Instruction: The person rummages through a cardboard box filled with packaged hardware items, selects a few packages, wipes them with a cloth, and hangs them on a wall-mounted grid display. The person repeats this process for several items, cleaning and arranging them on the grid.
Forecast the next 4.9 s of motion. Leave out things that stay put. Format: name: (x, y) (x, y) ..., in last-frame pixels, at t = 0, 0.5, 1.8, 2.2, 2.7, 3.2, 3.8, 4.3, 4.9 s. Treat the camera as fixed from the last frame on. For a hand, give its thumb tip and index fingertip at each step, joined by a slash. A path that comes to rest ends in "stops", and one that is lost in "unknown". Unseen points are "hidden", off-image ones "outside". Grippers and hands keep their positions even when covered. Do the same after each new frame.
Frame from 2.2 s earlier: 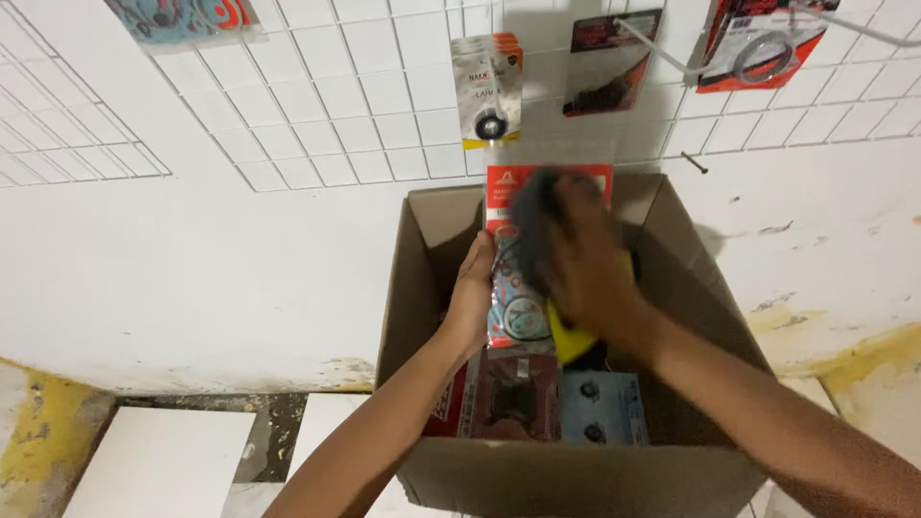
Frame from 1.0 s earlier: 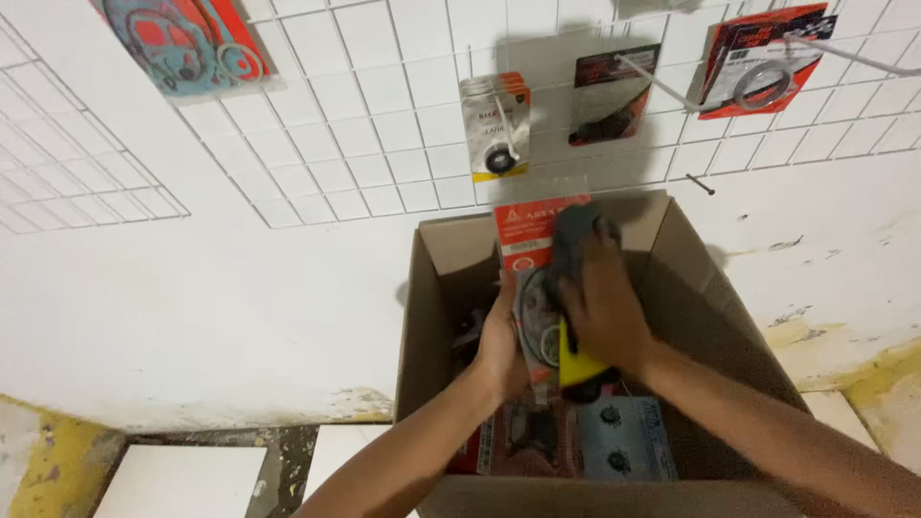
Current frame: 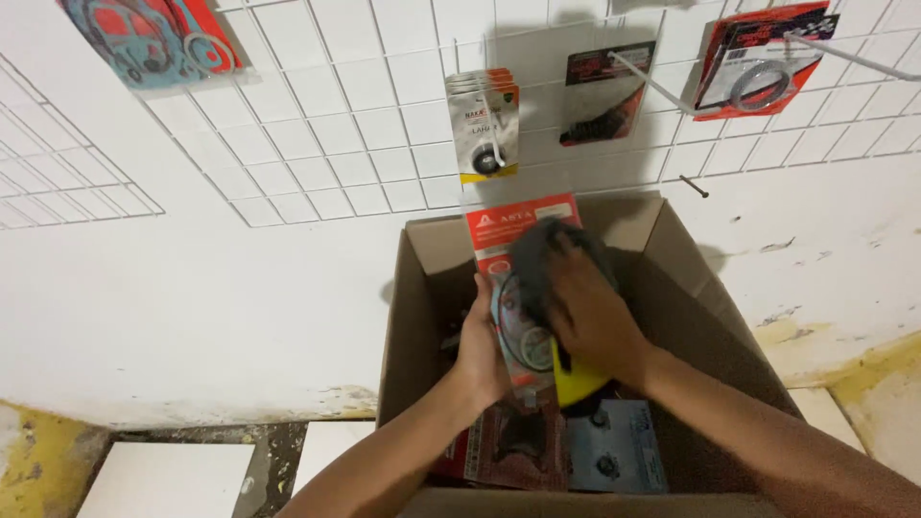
red ASTA gasket package: (534, 292) (535, 283) (539, 300) (499, 277) (514, 286) (517, 288) (545, 300) (571, 313) (529, 289)
gray and yellow cloth: (561, 309) (552, 334) (568, 306) (550, 322) (574, 323) (566, 324) (551, 344) (566, 324) (574, 345)
left hand: (474, 276)/(531, 284) (483, 273)/(527, 284) (492, 274)/(540, 284) (443, 264)/(501, 266) (457, 269)/(518, 270) (461, 267)/(520, 274) (481, 280)/(526, 289) (547, 317)/(551, 318) (495, 263)/(519, 270)
right hand: (544, 300)/(538, 258) (520, 341)/(519, 308) (534, 302)/(537, 266) (533, 310)/(534, 272) (536, 307)/(544, 279) (536, 321)/(543, 277) (516, 329)/(518, 294) (530, 307)/(530, 278) (559, 325)/(558, 288)

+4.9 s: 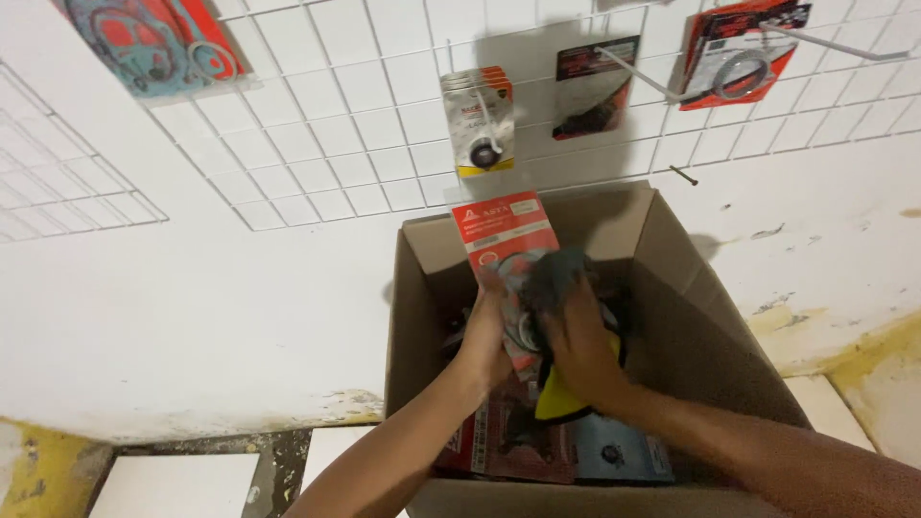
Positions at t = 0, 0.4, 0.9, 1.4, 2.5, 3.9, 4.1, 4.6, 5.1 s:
red ASTA gasket package: (521, 281) (538, 306) (553, 311) (555, 316) (544, 299) (527, 294) (539, 322) (551, 339) (542, 326)
gray and yellow cloth: (567, 334) (578, 304) (577, 307) (570, 316) (547, 341) (549, 304) (559, 305) (572, 298) (570, 297)
left hand: (486, 257)/(511, 263) (495, 250)/(545, 286) (503, 284)/(551, 286) (490, 268)/(547, 293) (476, 256)/(527, 291) (480, 243)/(498, 259) (472, 255)/(530, 258) (489, 242)/(550, 268) (497, 244)/(533, 264)
right hand: (552, 315)/(550, 279) (553, 279)/(553, 240) (548, 275)/(554, 246) (535, 288)/(547, 244) (513, 336)/(521, 294) (529, 316)/(535, 279) (540, 298)/(539, 263) (546, 284)/(551, 245) (550, 290)/(553, 257)

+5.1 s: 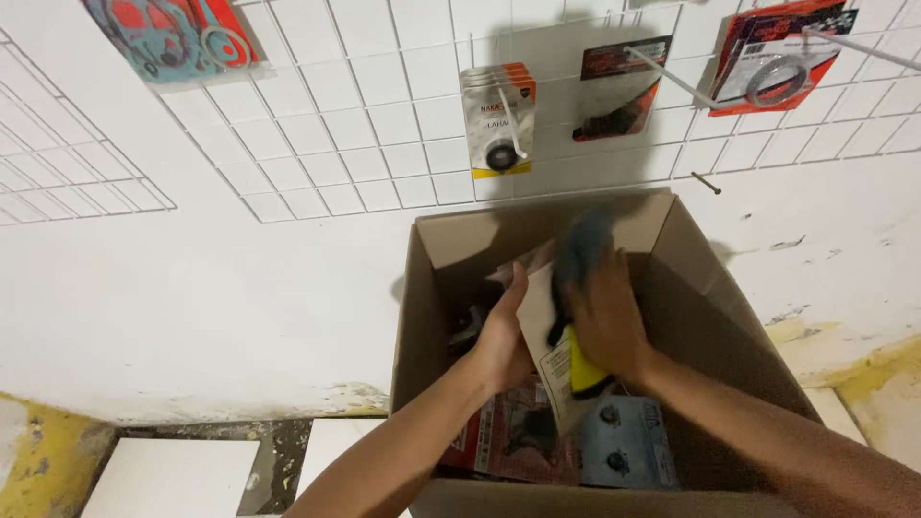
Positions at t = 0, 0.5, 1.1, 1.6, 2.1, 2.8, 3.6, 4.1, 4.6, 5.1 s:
red ASTA gasket package: (558, 331) (545, 304) (548, 296) (523, 274) (536, 277) (500, 262) (494, 257) (486, 250) (469, 247) (475, 249)
gray and yellow cloth: (586, 302) (579, 312) (591, 309) (576, 303) (596, 308) (568, 303) (586, 319) (591, 313) (582, 311) (553, 335)
left hand: (517, 246)/(551, 267) (489, 247)/(523, 264) (533, 271)/(543, 285) (484, 258)/(520, 256) (507, 264)/(538, 269) (480, 263)/(518, 264) (492, 261)/(508, 262) (511, 269)/(509, 270) (486, 274)/(496, 270) (491, 270)/(500, 269)
right hand: (565, 294)/(570, 260) (546, 308)/(563, 268) (590, 263)/(602, 244) (554, 311)/(557, 275) (589, 250)/(589, 252) (548, 314)/(544, 269) (561, 273)/(569, 262) (594, 254)/(594, 254) (584, 275)/(584, 279) (557, 289)/(553, 300)

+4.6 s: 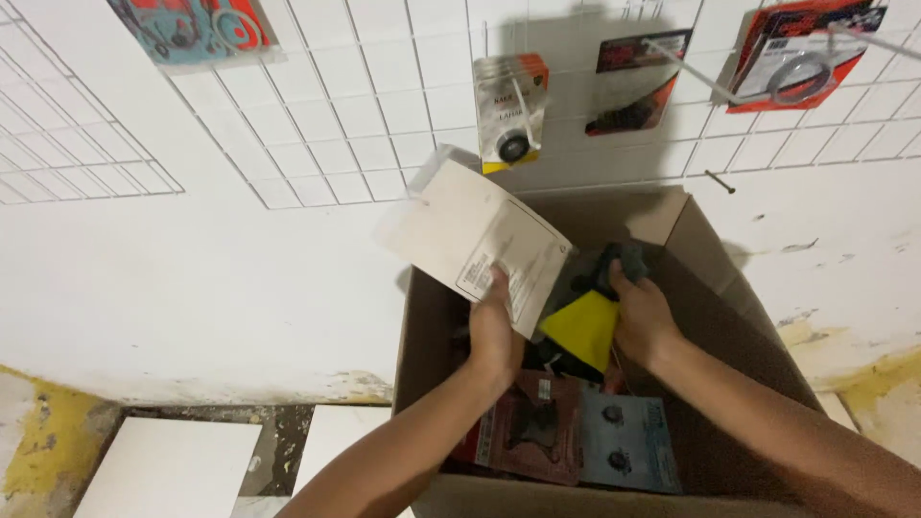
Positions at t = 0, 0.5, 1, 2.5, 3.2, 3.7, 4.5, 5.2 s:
red ASTA gasket package: (481, 242) (487, 244) (480, 242) (559, 284) (559, 262) (591, 313) (596, 367) (572, 373)
gray and yellow cloth: (593, 311) (563, 334) (555, 356) (600, 306) (661, 280) (612, 266) (619, 283) (606, 298)
left hand: (498, 269)/(507, 266) (503, 266)/(511, 265) (500, 257)/(498, 255) (513, 256)/(566, 261) (542, 257)/(517, 237) (589, 319)/(570, 259) (588, 318)/(597, 294) (574, 304)/(577, 304)
right hand: (597, 274)/(597, 279) (569, 287)/(564, 298) (535, 323)/(541, 306) (567, 286)/(572, 266) (615, 243)/(643, 230) (573, 286)/(574, 240) (599, 248)/(612, 264) (584, 281)/(574, 265)

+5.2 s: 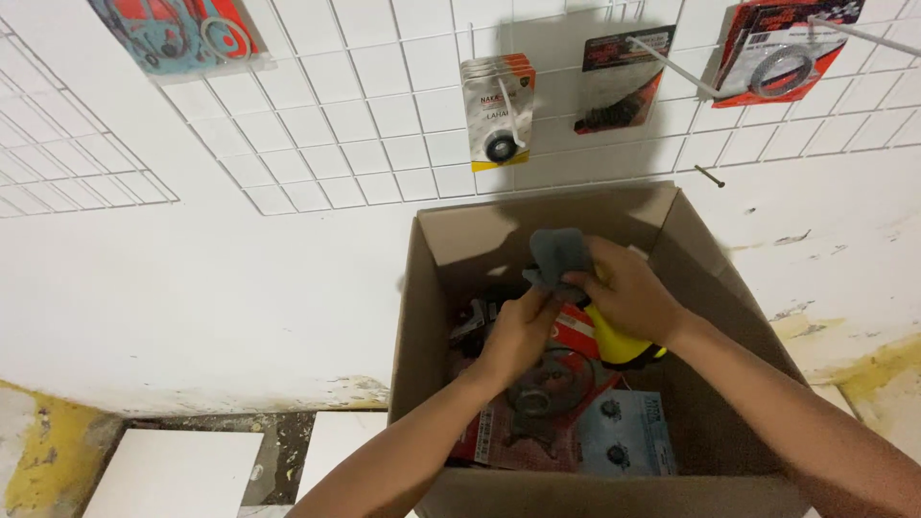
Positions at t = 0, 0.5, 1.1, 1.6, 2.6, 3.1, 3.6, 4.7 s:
red ASTA gasket package: (558, 367) (562, 351) (555, 336) (551, 335) (546, 299) (517, 247) (517, 271) (550, 297)
gray and yellow cloth: (590, 292) (619, 264) (651, 248) (649, 245) (581, 263) (619, 344) (618, 305) (596, 278)
left hand: (558, 298)/(562, 298) (547, 285)/(552, 284) (527, 272)/(539, 283) (521, 279)/(524, 258) (502, 244)/(507, 233) (439, 239)/(446, 223) (454, 242)/(447, 237) (495, 252)/(548, 260)
right hand: (568, 276)/(558, 261) (608, 230)/(607, 213) (638, 215)/(640, 202) (640, 217)/(643, 195) (580, 257)/(578, 224) (583, 352)/(562, 346) (558, 281)/(564, 251) (557, 262)/(573, 248)

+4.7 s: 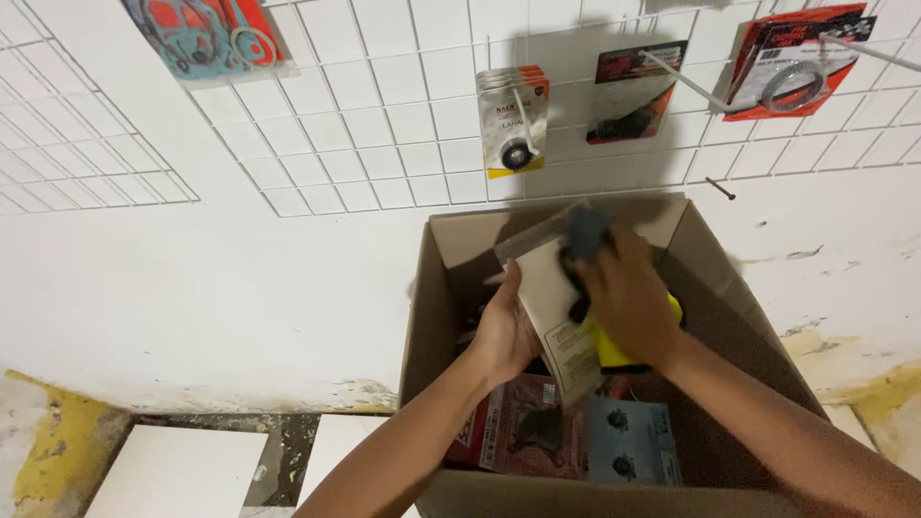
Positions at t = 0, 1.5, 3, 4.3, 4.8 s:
red ASTA gasket package: (561, 305) (534, 263) (562, 296) (560, 305) (553, 297)
gray and yellow cloth: (607, 288) (582, 320) (576, 335) (608, 312) (621, 306)
left hand: (508, 259)/(560, 268) (455, 249)/(507, 244) (495, 245)/(516, 275) (527, 235)/(531, 263) (537, 251)/(522, 247)
right hand: (569, 271)/(585, 257) (571, 312)/(570, 272) (551, 335)/(552, 308) (608, 242)/(602, 243) (613, 249)/(622, 257)

